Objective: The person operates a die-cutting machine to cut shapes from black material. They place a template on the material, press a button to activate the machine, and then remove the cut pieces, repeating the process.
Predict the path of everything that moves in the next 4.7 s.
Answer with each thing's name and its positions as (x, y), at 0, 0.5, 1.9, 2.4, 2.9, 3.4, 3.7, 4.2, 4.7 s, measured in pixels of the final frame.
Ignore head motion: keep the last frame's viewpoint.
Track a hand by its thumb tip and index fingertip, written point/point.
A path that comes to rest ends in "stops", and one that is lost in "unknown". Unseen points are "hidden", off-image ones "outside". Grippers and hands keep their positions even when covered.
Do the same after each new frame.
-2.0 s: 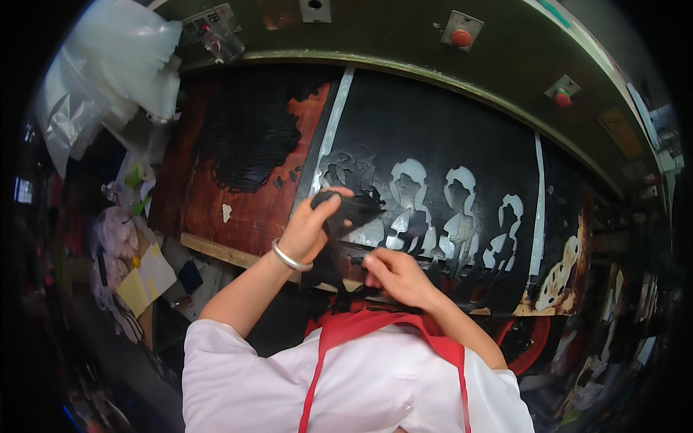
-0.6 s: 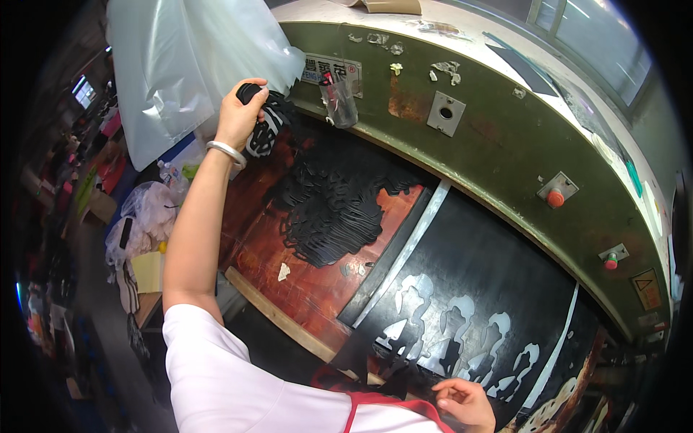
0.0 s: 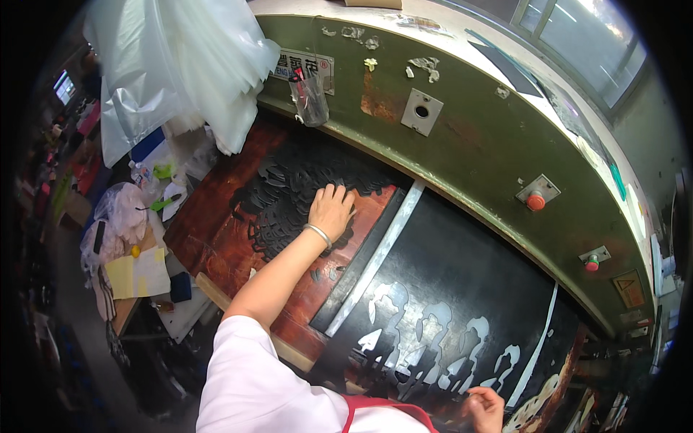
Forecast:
cream cutting die template: (534, 406) (536, 401) (530, 346) (434, 257) (441, 228) stops
black material sheet: (449, 294) (443, 291) (459, 300) (468, 298) (493, 260) (488, 252) (489, 261) (507, 281) (507, 281)
sliding wooden table with cutting board: (395, 276) (395, 276) (395, 276) (395, 276) (422, 271) (417, 266) (420, 263) (406, 293) (406, 293)
left hand: (354, 213)/(352, 196) (399, 303)/(402, 273) (389, 330)/(395, 303) (387, 309)/(390, 282) (390, 248)/(393, 235) (394, 238)/(385, 246) (386, 246)/(376, 255) (433, 252)/(432, 240) (402, 258)/(397, 249)
right hand: (471, 400)/(471, 392) (517, 412)/(536, 416) (521, 392)/(524, 356) (410, 300)/(444, 277) (548, 279)/(568, 280) (564, 272)/(590, 281) (537, 326)/(534, 331) (509, 289)/(521, 281) (457, 313)/(480, 298)

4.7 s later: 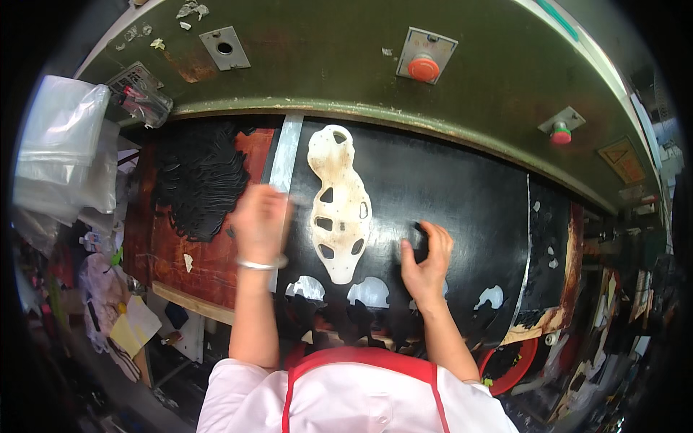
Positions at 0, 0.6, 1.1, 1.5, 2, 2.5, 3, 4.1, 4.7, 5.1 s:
cream cutting die template: (339, 202) (409, 205) (396, 180) (390, 159) (390, 159) (390, 159) (402, 212) (475, 154) stops
black material sheet: (409, 222) (409, 222) (409, 222) (421, 148) (414, 166) (416, 192) (398, 228) (405, 202) (399, 176) (408, 182)
sliding wooden table with cutting board: (363, 227) (363, 227) (363, 227) (373, 197) (372, 184) (377, 200) (365, 227) (385, 208) (384, 188) (392, 193)
left hand: (297, 210)/(286, 203) (296, 265)/(288, 235) (297, 221)/(292, 195) (280, 185)/(274, 181) (284, 175)/(281, 177) (265, 224)/(265, 228) (309, 261)/(306, 232) (266, 240)/(259, 235) (275, 177)/(272, 184) (268, 199)/(267, 208)
right hand: (395, 248)/(417, 221) (399, 279)/(440, 215) (382, 225)/(423, 176) (553, 129)/(586, 145) (523, 201)/(529, 205) (507, 221)/(521, 215) (392, 272)/(431, 223) (470, 178)/(524, 157) (526, 171)/(555, 177) (506, 232)/(507, 234)

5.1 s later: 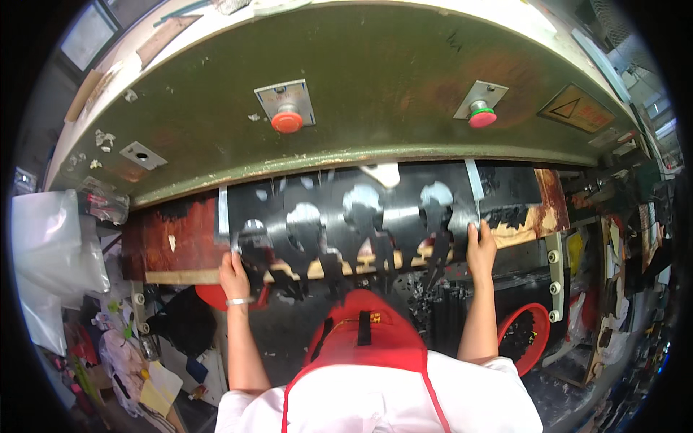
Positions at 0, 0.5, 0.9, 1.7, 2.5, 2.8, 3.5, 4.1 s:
cream cutting die template: (382, 173) (364, 226) (414, 244) (436, 233) hidden hidden hidden (434, 230)
black material sheet: (346, 211) (348, 267) (348, 267) (348, 267) (335, 220) (337, 221) (315, 218) (348, 266)
sliding wooden table with cutting board: (341, 222) (339, 265) (339, 265) (339, 265) (333, 231) (332, 231) (252, 222) (309, 267)
left hand: (235, 256)/(237, 263) (251, 279)/(238, 259) (269, 311)/(260, 289) (262, 300)/(253, 278) (226, 249)/(228, 253) (229, 239)/(232, 247) (259, 257)/(259, 260) (309, 279)/(303, 258)
right hand: (471, 225)/(475, 225) (376, 264)/(401, 229) (441, 278)/(459, 265) (443, 276)/(472, 243) (460, 122)/(522, 119) (472, 183)/(506, 171) (480, 223)/(495, 217) (454, 259)/(475, 221)

